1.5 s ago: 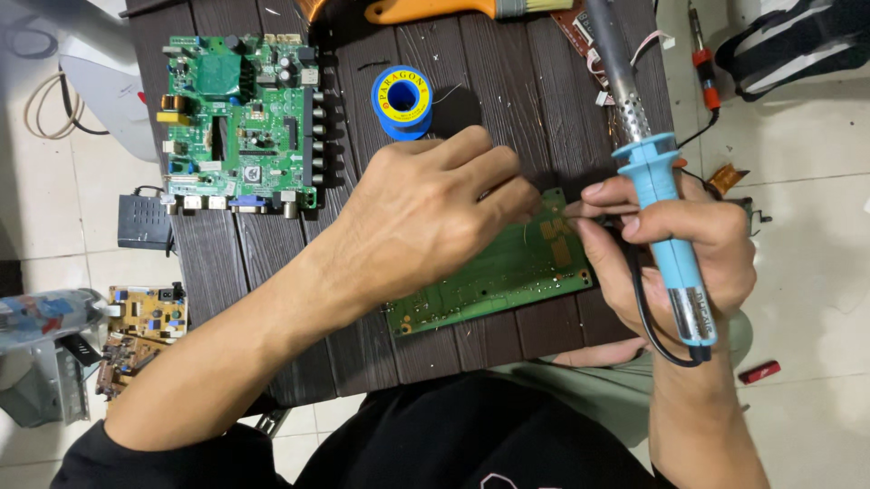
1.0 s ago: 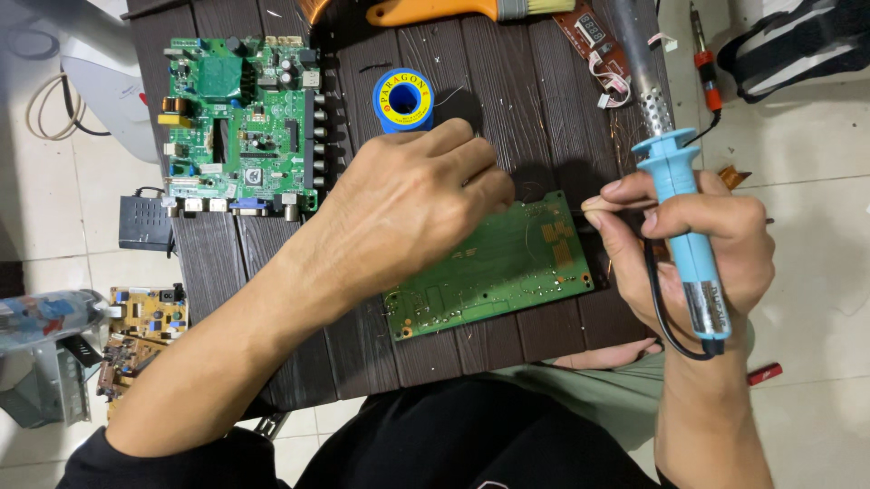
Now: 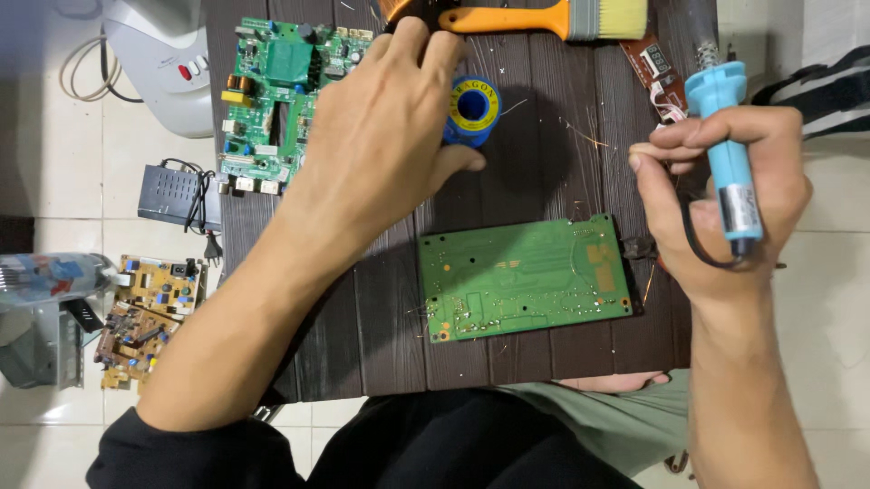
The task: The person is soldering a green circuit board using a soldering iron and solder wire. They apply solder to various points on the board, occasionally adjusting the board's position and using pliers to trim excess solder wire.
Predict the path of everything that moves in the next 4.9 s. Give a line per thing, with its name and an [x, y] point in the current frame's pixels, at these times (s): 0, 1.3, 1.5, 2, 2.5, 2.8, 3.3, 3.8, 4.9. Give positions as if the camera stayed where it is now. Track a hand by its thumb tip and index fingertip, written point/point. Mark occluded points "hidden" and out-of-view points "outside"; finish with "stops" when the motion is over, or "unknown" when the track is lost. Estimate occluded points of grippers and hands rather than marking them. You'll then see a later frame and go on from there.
light blue soldering iron: [719, 109] [702, 106] [690, 118] [685, 131] [819, 192] [820, 254] [745, 249] [712, 258] [710, 259]
blue solder spool with yellow label: [472, 107] [511, 152] [504, 161] [507, 184] [483, 205] [459, 198] [453, 195] [465, 200] [472, 206]
thin copper wire strand: [593, 140] [582, 115] stops
left hand: [480, 166]/[442, 73] [565, 180]/[526, 135] [513, 184]/[546, 146] [539, 184]/[535, 174] [470, 221]/[473, 213] [433, 211]/[447, 222] [450, 211]/[461, 225] [458, 216]/[465, 230] [458, 218]/[466, 234]
right hand: [643, 150]/[701, 134] [596, 153]/[695, 150] [593, 164]/[681, 166] [594, 184]/[685, 180] [788, 224]/[718, 240] [862, 312]/[762, 305] [819, 249]/[783, 243] [801, 247]/[742, 261] [797, 250]/[740, 259]

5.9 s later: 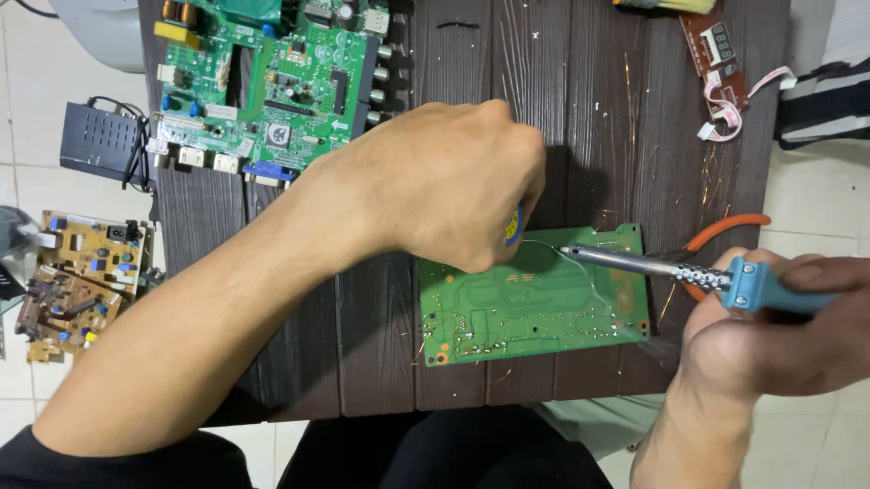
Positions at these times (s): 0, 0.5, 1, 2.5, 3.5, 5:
light blue soldering iron: [757, 288] [766, 287] [774, 286] [804, 284] outside [857, 291]
blue solder spool with yellow label: [511, 225] [513, 229] [514, 222] [527, 146] [443, 91] [467, 110]
left hand: [492, 229]/[494, 233] [483, 227]/[472, 226] [488, 227]/[490, 223] [503, 132]/[492, 117] [612, 130]/[614, 122] [533, 213]/[531, 203]
right hand: [862, 293]/[791, 293] [846, 291]/[801, 291] [849, 298]/[818, 303] [844, 294]/[801, 294] outside outside

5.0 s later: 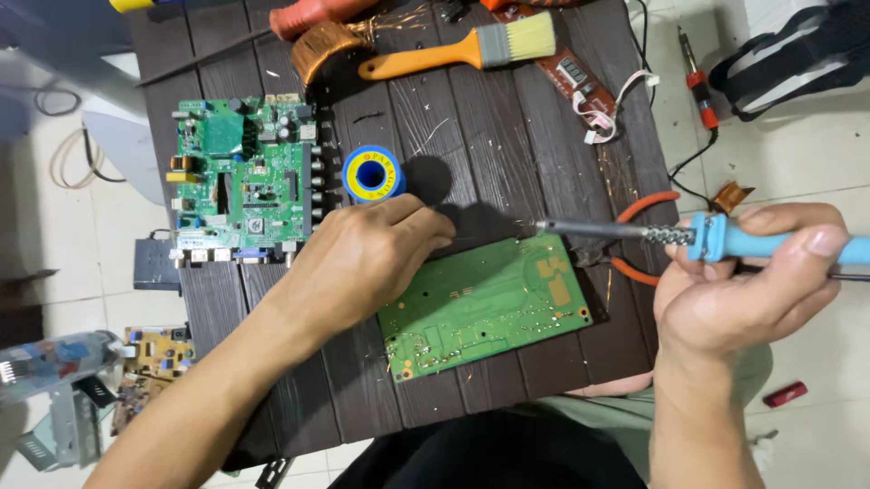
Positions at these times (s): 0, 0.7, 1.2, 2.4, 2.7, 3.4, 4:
light blue soldering iron: [720, 239] [662, 252] [647, 247] [647, 247] [649, 250] [659, 247] [678, 242]
left hand: [442, 239]/[441, 232] [450, 245]/[429, 259] [441, 240]/[430, 263] [442, 236]/[428, 264] [443, 235]/[428, 265] [437, 236]/[427, 266] [432, 240]/[420, 263]
right hand: [825, 233]/[750, 228] [742, 229]/[696, 244] [729, 219]/[684, 238] [734, 216]/[684, 240] [735, 219]/[683, 246] [733, 223]/[692, 238] [743, 223]/[710, 240]

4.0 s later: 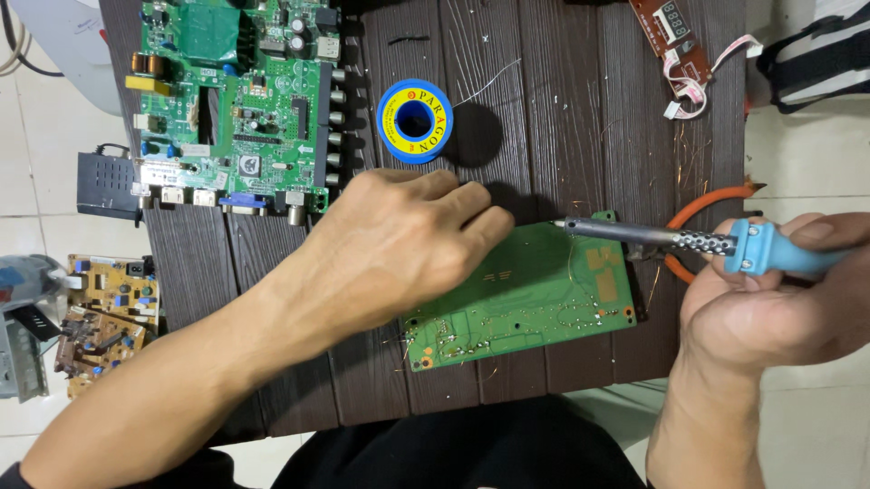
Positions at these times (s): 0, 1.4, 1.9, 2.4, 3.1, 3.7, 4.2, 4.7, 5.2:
light blue soldering iron: [761, 250] [764, 250] [763, 251] [760, 252] [758, 253] [757, 253] [764, 256] [777, 258] [716, 273]
blue solder spool with yellow label: [415, 121] [415, 121] [415, 121] [415, 121] [415, 121] [415, 121] [415, 121] [376, 177] [401, 272]
left hand: [479, 211]/[463, 239] [482, 230]/[490, 217] [475, 228]/[476, 225] [462, 234]/[466, 220] [482, 224]/[485, 226] [471, 232]/[473, 212] [458, 168]/[404, 44] [398, 211]/[437, 131] [380, 313]/[413, 234]
right hand: [861, 244]/[799, 253] [864, 256]/[799, 252] [848, 254]/[798, 249] [851, 258]/[796, 255] [844, 255]/[795, 257] [842, 258]/[792, 256] [853, 263]/[798, 263] outside/[813, 260] [845, 293]/[758, 311]

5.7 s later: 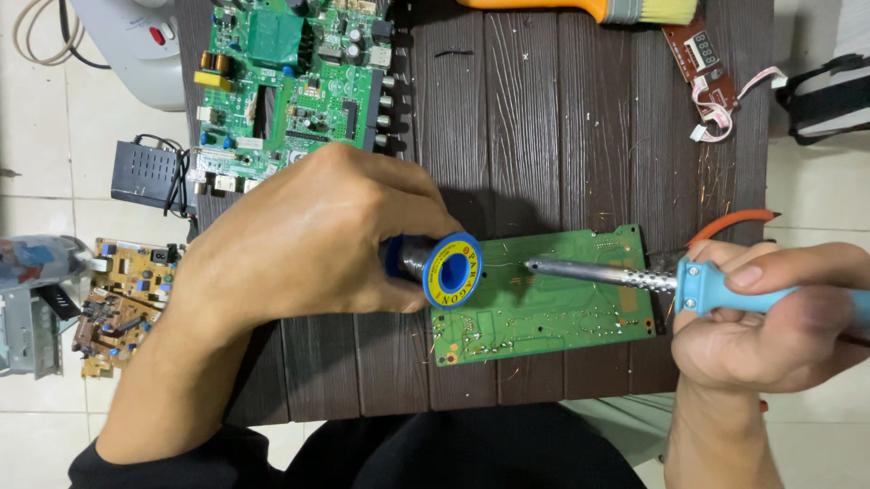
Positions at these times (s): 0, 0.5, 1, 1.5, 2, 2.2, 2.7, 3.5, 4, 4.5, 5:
light blue soldering iron: [707, 288] [702, 280] [693, 276] [689, 274] [705, 275] [709, 275] [752, 270] [853, 264] [853, 242] [763, 260] [709, 261]
blue solder spool with yellow label: [438, 268] [439, 256] [437, 257] [436, 258] [434, 259] [436, 261] [436, 230] [423, 142] stops
left hand: [412, 292]/[451, 247] [418, 296]/[444, 240] [422, 284]/[435, 247] [415, 294]/[441, 250] [415, 293]/[438, 248] [415, 299]/[444, 244] [425, 263]/[441, 202] [450, 184]/[452, 87] [492, 234]/[487, 209] [489, 237]/[478, 238] [487, 235]/[474, 241]
right hand: [826, 290]/[752, 322] [816, 279]/[747, 306] [811, 267]/[731, 289] [807, 267]/[729, 279] [813, 266]/[745, 300] [825, 270]/[750, 293] [794, 277]/[792, 261] outside outside/[844, 294] outside/[810, 256] [824, 249]/[746, 258]

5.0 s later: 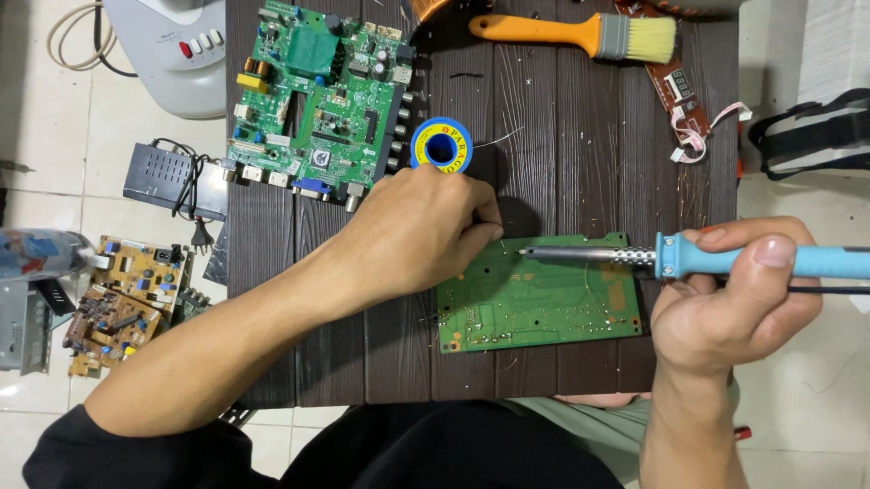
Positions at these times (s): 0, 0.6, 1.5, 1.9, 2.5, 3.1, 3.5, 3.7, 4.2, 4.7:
light blue soldering iron: [685, 257] [670, 255] stops
right hand: [778, 242]/[716, 255] [761, 237]/[701, 252] [758, 239]/[701, 256] [755, 237]/[698, 255] [753, 237]/[697, 254] [756, 237]/[702, 252] stops

